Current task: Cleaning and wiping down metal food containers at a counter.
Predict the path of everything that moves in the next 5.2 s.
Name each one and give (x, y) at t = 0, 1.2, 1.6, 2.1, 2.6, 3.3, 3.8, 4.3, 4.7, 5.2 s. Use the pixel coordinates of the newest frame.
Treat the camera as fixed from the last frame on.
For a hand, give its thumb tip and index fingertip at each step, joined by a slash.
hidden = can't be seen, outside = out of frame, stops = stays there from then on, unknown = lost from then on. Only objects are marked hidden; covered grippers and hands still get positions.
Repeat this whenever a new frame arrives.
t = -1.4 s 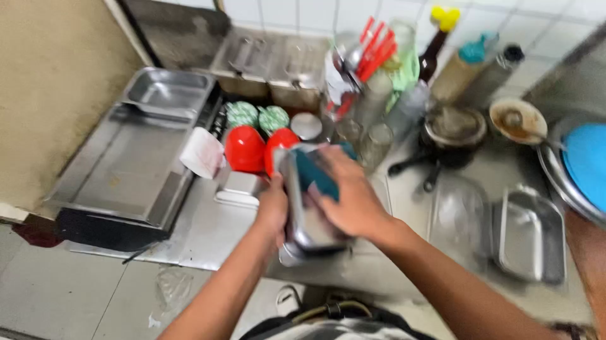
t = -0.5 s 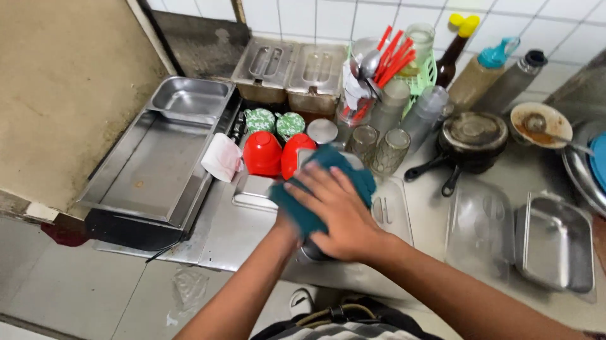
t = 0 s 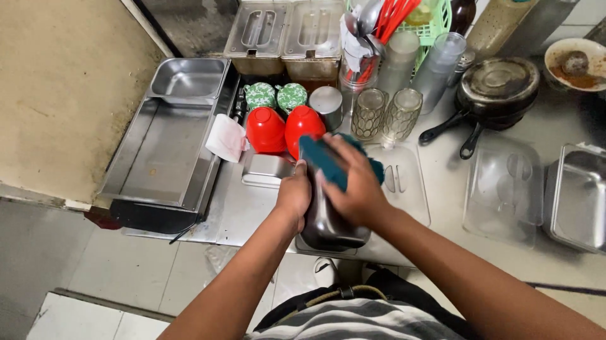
rectangular steel food pan: (331, 206) (372, 188) (366, 196) (336, 198) (363, 213) (367, 220) (358, 207) (350, 182) (295, 174) (317, 174)
teal cloth: (336, 162) (390, 128) (380, 129) (351, 164) (348, 153) (369, 153) (356, 158) (381, 121) (378, 173) (382, 155)
left hand: (300, 160)/(320, 179) (342, 153)/(358, 169) (329, 170)/(353, 181) (294, 174)/(324, 180) (328, 174)/(338, 202) (341, 185)/(348, 216) (310, 189)/(333, 189) (301, 175)/(328, 169) (273, 185)/(282, 167) (294, 170)/(306, 155)
right hand: (322, 179)/(325, 144) (368, 131)/(384, 114) (369, 137)/(374, 129) (340, 190)/(334, 155) (340, 163)/(340, 152) (365, 155)/(364, 166) (353, 161)/(350, 152) (375, 120)/(363, 134) (373, 166)/(366, 179) (366, 177)/(365, 141)

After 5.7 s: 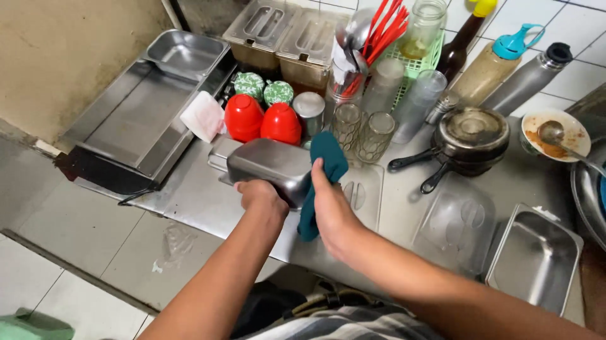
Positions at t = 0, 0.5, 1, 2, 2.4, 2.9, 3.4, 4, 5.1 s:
rectangular steel food pan: (270, 168) (274, 145) (308, 197) (288, 170) (313, 204) (309, 212) (290, 191) (303, 168) (300, 197)
teal cloth: (322, 175) (328, 164) (294, 169) (317, 208) (313, 149) (317, 161) (314, 183) (358, 175) (310, 194)
left hand: (239, 178)/(268, 173) (242, 162)/(272, 167) (278, 160)/(305, 163) (250, 156)/(276, 152) (270, 174)/(299, 179) (276, 173)/(301, 184) (253, 163)/(280, 170) (327, 198)/(328, 182) (269, 177)/(297, 178)
right hand: (321, 160)/(316, 154) (305, 166)/(316, 141) (291, 186)/(291, 164) (305, 233)/(292, 203) (305, 143)/(308, 152) (312, 163)/(315, 160) (314, 191)/(312, 190) (331, 154)/(332, 154) (274, 218)/(280, 186)

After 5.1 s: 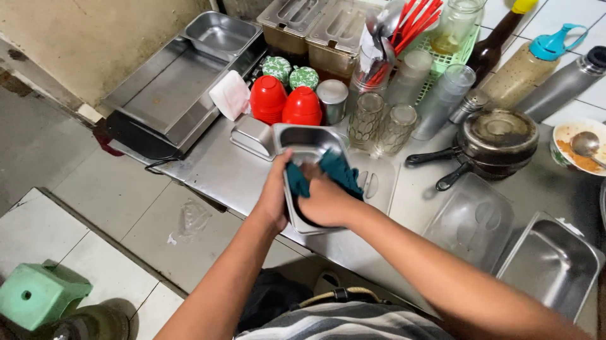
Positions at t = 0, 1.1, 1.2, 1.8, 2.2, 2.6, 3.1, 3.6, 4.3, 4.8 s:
rectangular steel food pan: (317, 177) (333, 177) (320, 174) (347, 175) (344, 170) (341, 173) (319, 163) (320, 160) (308, 156) (304, 147)
teal cloth: (327, 177) (335, 171) (315, 185) (345, 158) (343, 145) (335, 149) (306, 161) (309, 146) (294, 137) (311, 175)
left hand: (290, 153)/(316, 159) (305, 148)/(334, 158) (293, 148)/(324, 164) (316, 148)/(343, 153) (313, 140)/(331, 145) (310, 143)/(335, 147) (288, 141)/(315, 150) (290, 135)/(313, 141) (280, 123)/(307, 137) (279, 120)/(290, 133)
right hand: (290, 194)/(299, 166) (309, 200)/(311, 188) (305, 221)/(302, 213) (314, 177)/(327, 151) (317, 178)/(325, 140) (307, 176)/(319, 146) (297, 199)/(298, 170) (303, 188)/(313, 143) (293, 150)/(298, 134) (295, 165)/(315, 165)

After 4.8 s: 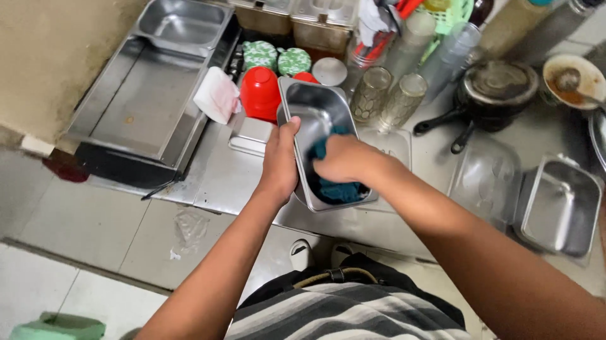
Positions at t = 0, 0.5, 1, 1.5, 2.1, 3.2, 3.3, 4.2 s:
rectangular steel food pan: (325, 144) (338, 155) (326, 155) (330, 164) (324, 165) (317, 160) (322, 165) (358, 168)
teal cloth: (336, 172) (321, 132) (326, 174) (353, 207) (336, 211) (312, 184) (319, 189) (358, 184)
left hand: (294, 121)/(302, 131) (297, 128)/(317, 133) (284, 123)/(312, 131) (298, 132)/(320, 147) (293, 133)/(298, 146) (286, 133)/(296, 145) (291, 137)/(310, 151) (325, 138)/(352, 153)
right hand: (317, 165)/(336, 160) (317, 153)/(311, 128) (320, 177)/(301, 153) (354, 203)/(328, 206) (331, 207)/(317, 204) (298, 218)/(302, 192) (302, 226)/(320, 200) (351, 197)/(354, 188)

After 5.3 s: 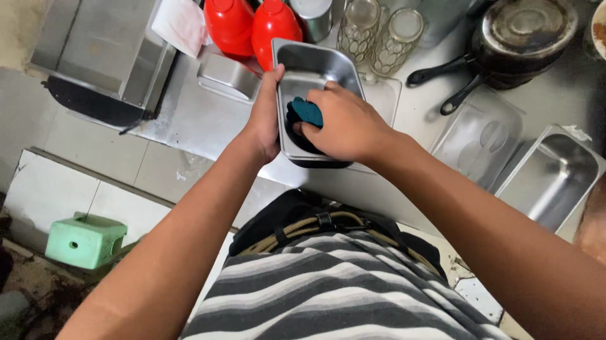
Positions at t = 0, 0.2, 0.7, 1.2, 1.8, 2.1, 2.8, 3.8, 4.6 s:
rectangular steel food pan: (320, 102) (318, 96) (312, 87) (296, 75) (319, 116) (299, 112) (291, 119) (298, 118) (308, 116)
teal cloth: (307, 113) (301, 81) (290, 49) (272, 91) (320, 76) (299, 100) (281, 110) (289, 88) (297, 85)
left hand: (279, 67)/(315, 82) (274, 61)/(315, 74) (271, 55)/(306, 71) (262, 55)/(287, 67) (280, 70)/(317, 77) (257, 72)/(300, 86) (253, 80)/(290, 92) (256, 88)/(289, 93) (262, 88)/(298, 89)
right hand: (299, 129)/(313, 112) (299, 93)/(308, 78) (295, 71)/(290, 46) (286, 117)/(278, 96) (314, 116)/(316, 64) (312, 133)/(293, 95) (295, 142)/(272, 108) (286, 127)/(268, 83) (296, 116)/(278, 82)

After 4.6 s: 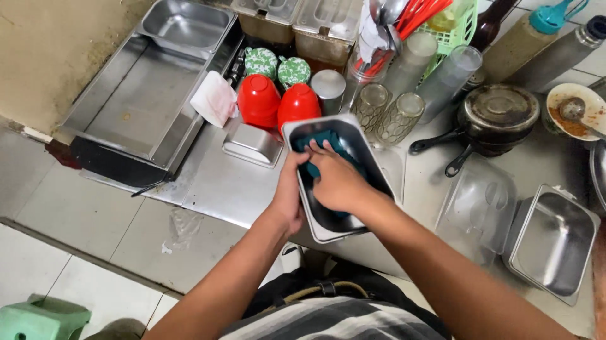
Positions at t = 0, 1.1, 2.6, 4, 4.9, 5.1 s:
rectangular steel food pan: (338, 178) (352, 193) (267, 202) (144, 63) (152, 72) (155, 72)
teal cloth: (324, 153) (339, 172) (366, 190) (299, 169) stops
left hand: (301, 154)/(327, 156) (320, 153)/(339, 154) (229, 203)/(247, 196) (98, 73)/(98, 70) (104, 73)/(107, 62) (108, 72)/(112, 63)
right hand: (323, 178)/(307, 150) (336, 159)/(325, 144) (351, 204)/(363, 187) (171, 82)/(188, 71) (185, 90)/(197, 91) (186, 85)/(199, 91)

